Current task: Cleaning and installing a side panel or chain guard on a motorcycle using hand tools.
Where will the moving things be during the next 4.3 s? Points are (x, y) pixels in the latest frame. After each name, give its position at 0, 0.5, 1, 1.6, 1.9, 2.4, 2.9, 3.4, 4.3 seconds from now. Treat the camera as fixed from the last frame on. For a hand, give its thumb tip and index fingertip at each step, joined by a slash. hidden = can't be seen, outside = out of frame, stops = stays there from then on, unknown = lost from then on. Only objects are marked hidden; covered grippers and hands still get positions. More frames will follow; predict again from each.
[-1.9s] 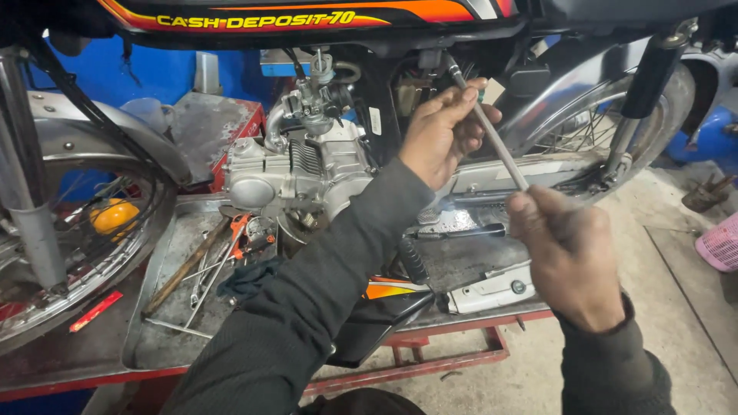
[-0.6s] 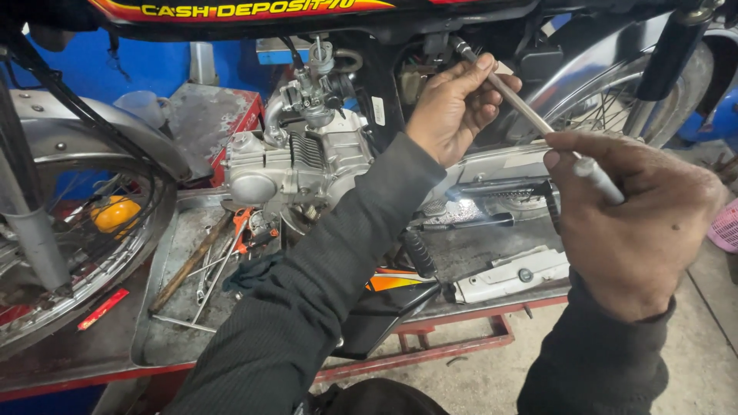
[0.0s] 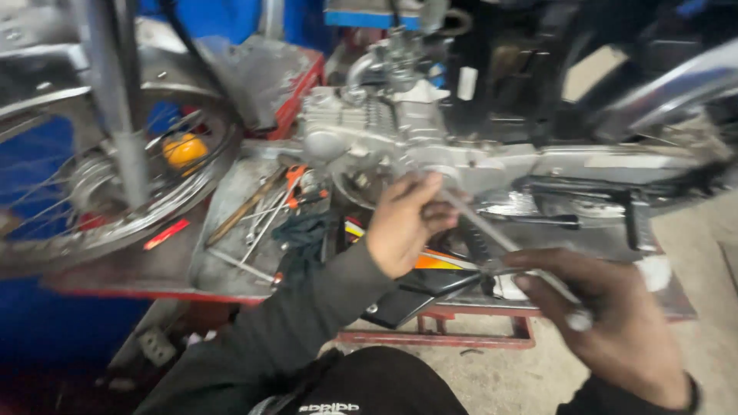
steel T-handle socket wrench: (507, 244) (286, 230) (264, 227) (246, 234) stops
black and orange CD70 side panel: (421, 280) (421, 280) (421, 280) (421, 280) (401, 273) (401, 271) (432, 308) (564, 320) (603, 90)
left hand: (440, 179)/(438, 183) (285, 213)/(291, 213) (269, 226)/(265, 218) (330, 256)/(331, 235) (343, 263)/(339, 254) (359, 278)/(336, 257) (383, 333)/(372, 309) (455, 316)/(456, 280) (533, 124)/(480, 76)
right hand: (519, 285)/(506, 266) (277, 299)/(283, 282) (275, 271)/(277, 256) (353, 216)/(320, 215) (421, 273)/(431, 274) (407, 303)/(413, 306) (466, 351)/(468, 335) (567, 340)/(575, 323) (678, 106)/(680, 97)

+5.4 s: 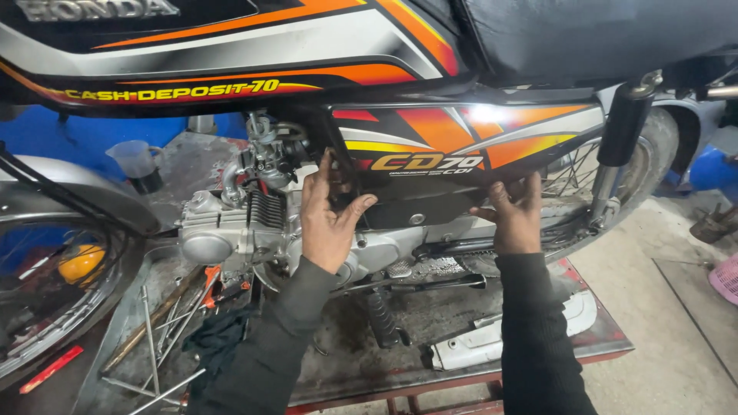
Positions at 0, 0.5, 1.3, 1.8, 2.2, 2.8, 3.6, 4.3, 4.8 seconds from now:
black and orange CD70 side panel: (444, 156) (449, 154) (453, 155) (243, 234) stops
dark teal rag: (216, 342) (216, 342) (216, 342) (216, 342) (216, 342) (215, 347) (213, 300) stops
left hand: (372, 197)/(324, 151) (376, 200)/(329, 154) (383, 198)/(333, 163) (383, 296)/(366, 263) (193, 356)/(189, 348) (189, 383)/(192, 368) (147, 398)/(147, 397) (168, 405)/(173, 392) (170, 396)/(165, 370)
right hand: (497, 181)/(514, 160) (515, 163)/(539, 139) (510, 179)/(534, 164) (396, 258)/(367, 266) (247, 348)/(230, 327) (216, 363)/(211, 348) (188, 406)/(184, 393) (190, 403)/(192, 401) (181, 378)/(174, 367)

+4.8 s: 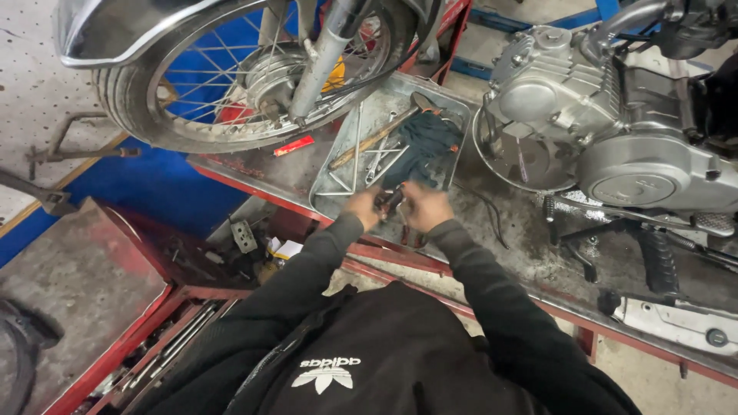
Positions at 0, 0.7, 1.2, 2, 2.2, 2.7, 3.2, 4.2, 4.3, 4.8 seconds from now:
key with round metal keyring tag: hidden (466, 143) (606, 172) outside outside outside outside (417, 211) (406, 199) hidden
left hand: (388, 213)/(385, 190) (448, 133)/(456, 121) (608, 157)/(651, 158) outside outside outside outside (392, 201)/(389, 201) (380, 196)/(378, 194) (390, 186)/(389, 185)
right hand: (407, 205)/(405, 194) (488, 153)/(486, 141) (607, 181)/(601, 168) outside outside outside outside (416, 211)/(412, 206) (405, 202)/(402, 194) (433, 153)/(434, 142)

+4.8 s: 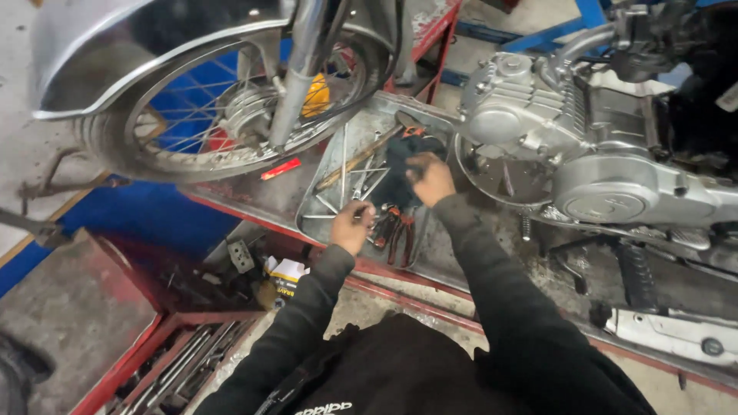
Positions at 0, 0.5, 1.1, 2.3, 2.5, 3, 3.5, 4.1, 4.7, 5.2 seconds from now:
dark teal rag: (406, 167) (456, 258) (559, 347) (703, 344) (720, 368) (732, 394) outside outside (722, 319) (724, 312)
long silver chain guard: (686, 340) (686, 340) (686, 340) (734, 355) (713, 359) (685, 362) (653, 338) (628, 333) (637, 335) (634, 330)
left hand: (369, 207)/(369, 206) (463, 245)/(467, 248) (564, 352)/(577, 344) (677, 352)/(733, 337) (665, 360)/(681, 306) (647, 366)/(672, 349) (641, 342)/(601, 326) (672, 357)/(621, 345) (658, 349)/(607, 335) (655, 347)/(593, 326)
right hand: (409, 173)/(411, 162) (440, 260)/(470, 219) (620, 322)/(585, 313) (726, 366)/outside (732, 384)/outside outside outside outside (733, 335)/outside outside

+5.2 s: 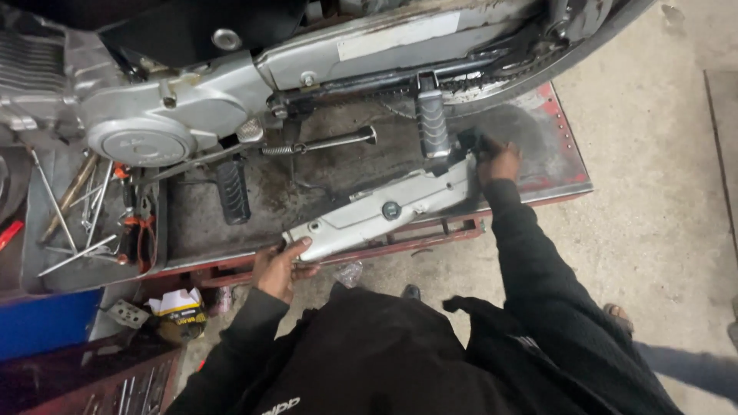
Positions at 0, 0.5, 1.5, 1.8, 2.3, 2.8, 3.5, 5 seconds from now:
dark teal rag: (475, 146) (497, 146) (308, 230) (350, 197) (364, 187) (472, 138) (429, 205) (480, 182)
long silver chain guard: (389, 210) (386, 204) (386, 203) (390, 201) (332, 170) (416, 169) (356, 248) (356, 244)
left hand: (314, 239)/(294, 241) (306, 226)/(287, 230) (304, 210)/(295, 209) (314, 221)/(306, 225) (318, 191)/(291, 158) (328, 265)/(309, 212) (328, 272)/(314, 236) (333, 257)/(321, 237)
right hand: (480, 157)/(482, 140) (500, 165)/(496, 147) (326, 228)/(332, 203) (356, 216)/(350, 195) (366, 182)/(374, 160) (489, 121)/(489, 115) (407, 212)/(412, 198) (468, 187)/(474, 178)

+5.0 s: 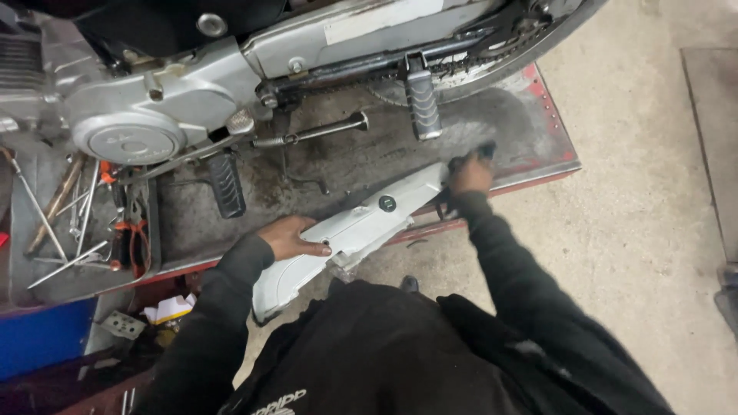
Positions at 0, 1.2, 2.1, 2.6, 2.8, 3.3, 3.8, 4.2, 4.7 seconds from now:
dark teal rag: (470, 164) (386, 202) (395, 206) (305, 242) (354, 191) (370, 250) (380, 208) (390, 172) (407, 152)
long silver chain guard: (352, 231) (347, 233) (351, 218) (355, 203) (351, 200) (354, 197) (354, 204) (351, 199) (351, 198)
left hand: (330, 243)/(315, 226) (330, 241)/(314, 234) (312, 239)/(314, 195) (228, 205)/(259, 191) (233, 207)/(266, 193) (298, 211)/(295, 195) (307, 240)/(314, 236) (296, 232)/(289, 250) (292, 231)/(284, 250)
right hand: (459, 169)/(464, 160) (361, 208)/(368, 199) (384, 178)/(391, 164) (294, 223)/(287, 211) (331, 177)/(339, 173) (347, 236)/(336, 220) (376, 183)/(379, 169) (384, 164)/(383, 158) (403, 151)/(399, 145)

